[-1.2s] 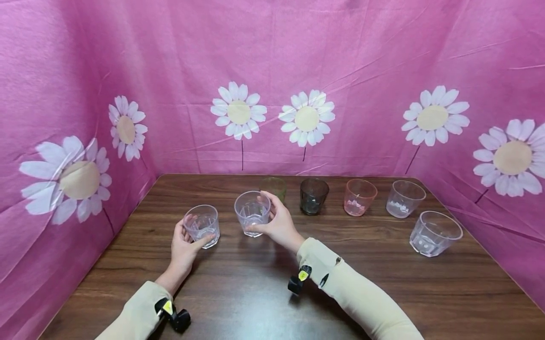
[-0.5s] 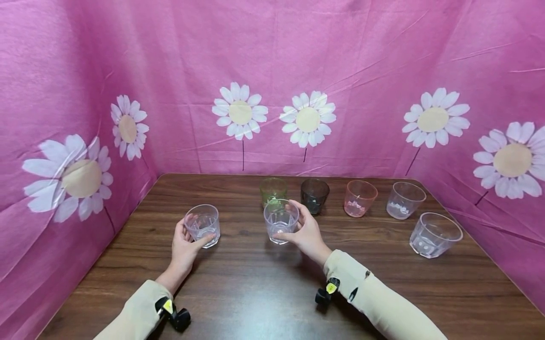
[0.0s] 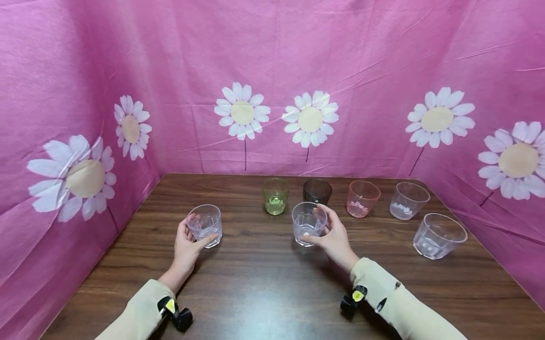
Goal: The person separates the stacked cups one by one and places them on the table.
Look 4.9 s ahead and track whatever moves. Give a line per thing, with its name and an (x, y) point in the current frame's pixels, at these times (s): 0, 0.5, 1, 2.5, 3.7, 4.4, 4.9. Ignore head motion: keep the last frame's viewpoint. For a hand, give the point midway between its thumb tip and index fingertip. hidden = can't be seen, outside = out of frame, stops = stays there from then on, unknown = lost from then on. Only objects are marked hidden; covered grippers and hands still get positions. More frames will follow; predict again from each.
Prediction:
clear plastic cup: (308, 224) (336, 226) (363, 228) (381, 234) stops
clear plastic cup: (205, 226) (205, 225) (205, 225) (205, 226) (235, 215) (279, 216) (301, 221)
left hand: (207, 228) (207, 229) (207, 229) (207, 229) (238, 217) (283, 218) (306, 222)
right hand: (316, 223) (343, 224) (371, 226) (395, 234) (418, 250) (404, 268) (387, 280)

